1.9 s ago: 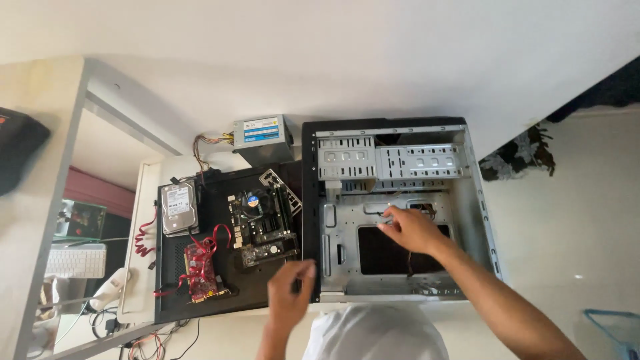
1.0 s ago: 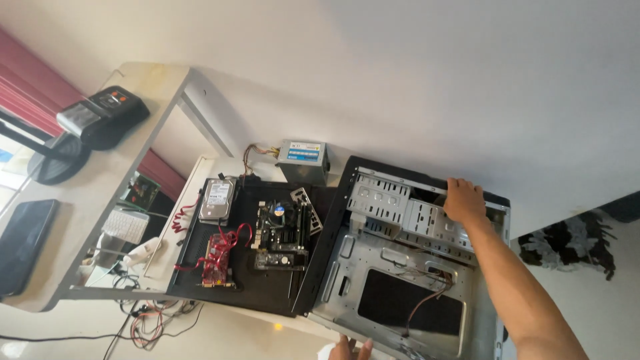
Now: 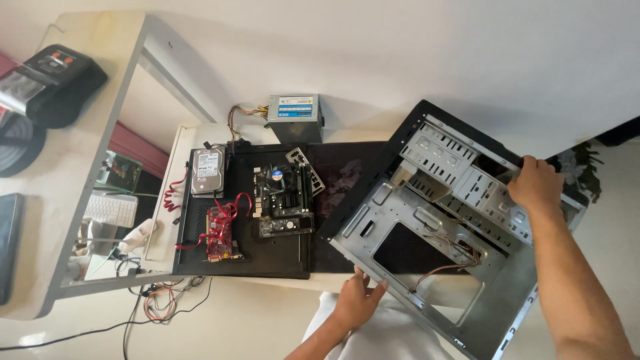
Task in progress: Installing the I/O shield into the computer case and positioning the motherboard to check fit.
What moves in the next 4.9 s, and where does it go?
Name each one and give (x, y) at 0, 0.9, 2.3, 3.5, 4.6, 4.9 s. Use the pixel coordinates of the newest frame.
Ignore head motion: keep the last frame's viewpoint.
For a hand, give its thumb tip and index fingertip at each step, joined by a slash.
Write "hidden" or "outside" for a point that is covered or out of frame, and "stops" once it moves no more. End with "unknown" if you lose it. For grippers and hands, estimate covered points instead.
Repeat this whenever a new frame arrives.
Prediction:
open computer case: (455, 235) (461, 223) (429, 215) (440, 215) stops
left hand: (386, 282)/(355, 268) (371, 238)/(365, 237) (346, 177)/(335, 175) (345, 211)/(340, 197) (346, 224)/(341, 213) (346, 225)/(341, 214)
right hand: (516, 177)/(526, 160) (537, 208)/(556, 191) (512, 257)/(543, 248) (517, 251)/(541, 245) (533, 265)/(551, 240) (535, 267)/(553, 241)

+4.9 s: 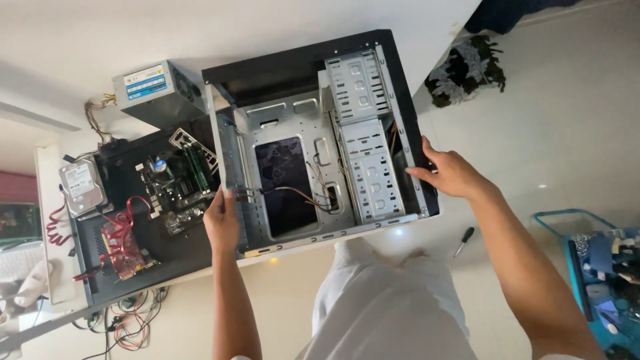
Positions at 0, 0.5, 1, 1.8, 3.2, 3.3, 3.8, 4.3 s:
open computer case: (320, 148) (321, 147) (323, 151) (329, 148) (327, 147) (325, 147) (322, 150) (337, 150)
metal I/O shield: (195, 150) (195, 150) (195, 150) (195, 150) (201, 153) (201, 152) (199, 153) (212, 155)
left hand: (231, 194)/(227, 184) (228, 193)/(227, 177) (228, 195)/(224, 182) (206, 194)/(213, 189) (215, 168)/(221, 162) (220, 171)/(224, 160) (226, 162)/(228, 161) (232, 163)/(221, 146)
right hand: (411, 171)/(427, 140) (412, 170)/(423, 140) (412, 171)/(421, 140) (391, 163)/(421, 149) (403, 163)/(420, 147) stops

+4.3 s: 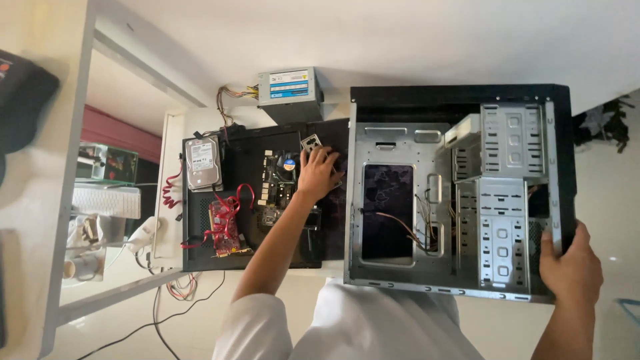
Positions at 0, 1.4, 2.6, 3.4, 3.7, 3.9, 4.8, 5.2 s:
left hand: (340, 174)/(334, 154) (311, 175)/(284, 155) (308, 176)/(281, 154) (308, 176)/(281, 154) (305, 173)/(277, 153) (310, 169)/(280, 146) (322, 139)/(313, 135) (321, 151)/(306, 137)

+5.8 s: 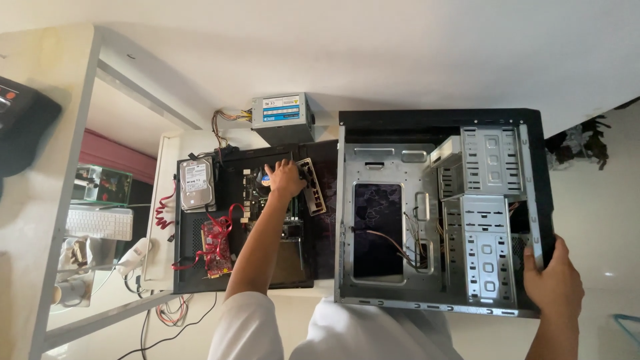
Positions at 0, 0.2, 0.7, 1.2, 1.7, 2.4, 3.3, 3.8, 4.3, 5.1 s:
metal I/O shield: (311, 186) (313, 186) (310, 185) (310, 184) (307, 185) (311, 186) (309, 163) (306, 165) (279, 190) (306, 287)
left hand: (306, 183)/(294, 166) (308, 181)/(293, 163) (307, 177)/(290, 159) (308, 174)/(291, 160) (304, 176)/(294, 168) (319, 178)/(300, 166) (305, 153)/(298, 158) (298, 153)/(292, 159) (257, 180)/(264, 185) (293, 274)/(286, 269)

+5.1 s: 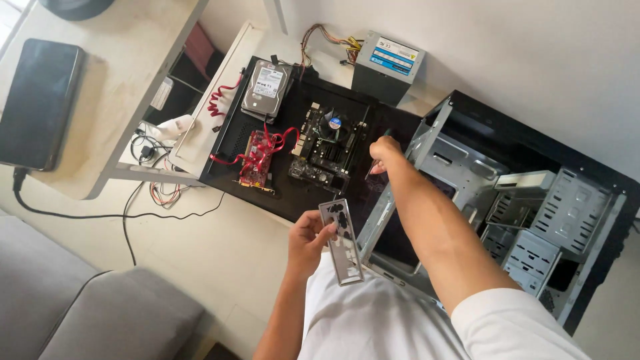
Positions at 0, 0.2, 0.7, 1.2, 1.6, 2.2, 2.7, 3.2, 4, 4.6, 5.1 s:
metal I/O shield: (341, 242) (353, 240) (386, 200) (463, 221) (471, 220) (478, 227) (441, 274) (398, 261) (440, 231) (449, 223) (471, 232)
green-handled screwdriver: (379, 153) (377, 169) (387, 156) stops
left hand: (336, 226)/(329, 218) (347, 225)/(340, 216) (366, 196)/(359, 194) (426, 229)/(424, 236) (427, 231)/(428, 229) (432, 242)/(432, 243) (406, 230)/(412, 228) (417, 213)/(416, 207) (423, 242)/(421, 241) (448, 260)/(441, 245) (464, 290)/(477, 253)
right hand: (375, 149)/(378, 156) (370, 145)/(382, 145) (441, 235)/(416, 219) (503, 234)/(488, 233) (482, 235)/(470, 236) (485, 241)/(476, 237) (516, 283)/(440, 265) (416, 281)/(409, 267) (444, 253)/(444, 255) (444, 244)/(427, 232) (493, 240)/(433, 216)

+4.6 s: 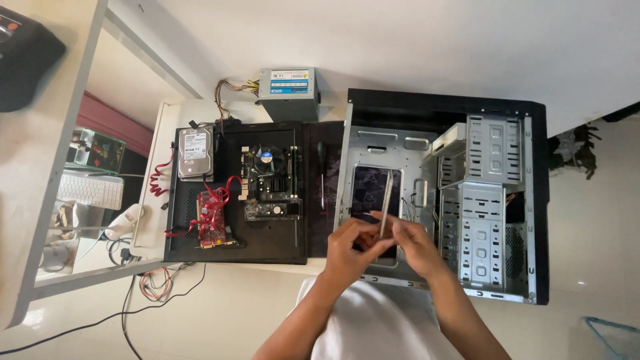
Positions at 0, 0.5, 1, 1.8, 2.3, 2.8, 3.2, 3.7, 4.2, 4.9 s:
metal I/O shield: (386, 205) (402, 205) (423, 195) (408, 164) (374, 167) (356, 181) (348, 176) (344, 178) stops
left hand: (391, 239)/(379, 228) (413, 261)/(407, 223) (391, 234)/(381, 231) (361, 210)/(359, 201) (348, 200)/(334, 183) (340, 202)/(336, 185) (336, 201)/(339, 188) (334, 203)/(339, 189) (332, 206)/(334, 190) (334, 201)/(335, 186)
right hand: (395, 225)/(379, 220) (425, 204)/(373, 204) (441, 199)/(397, 193) (418, 172)/(392, 164) (379, 165)/(375, 165) (356, 176)/(355, 176) (350, 179)/(347, 179) (346, 179)/(344, 175) (343, 186)/(338, 184) (341, 187)/(339, 184)

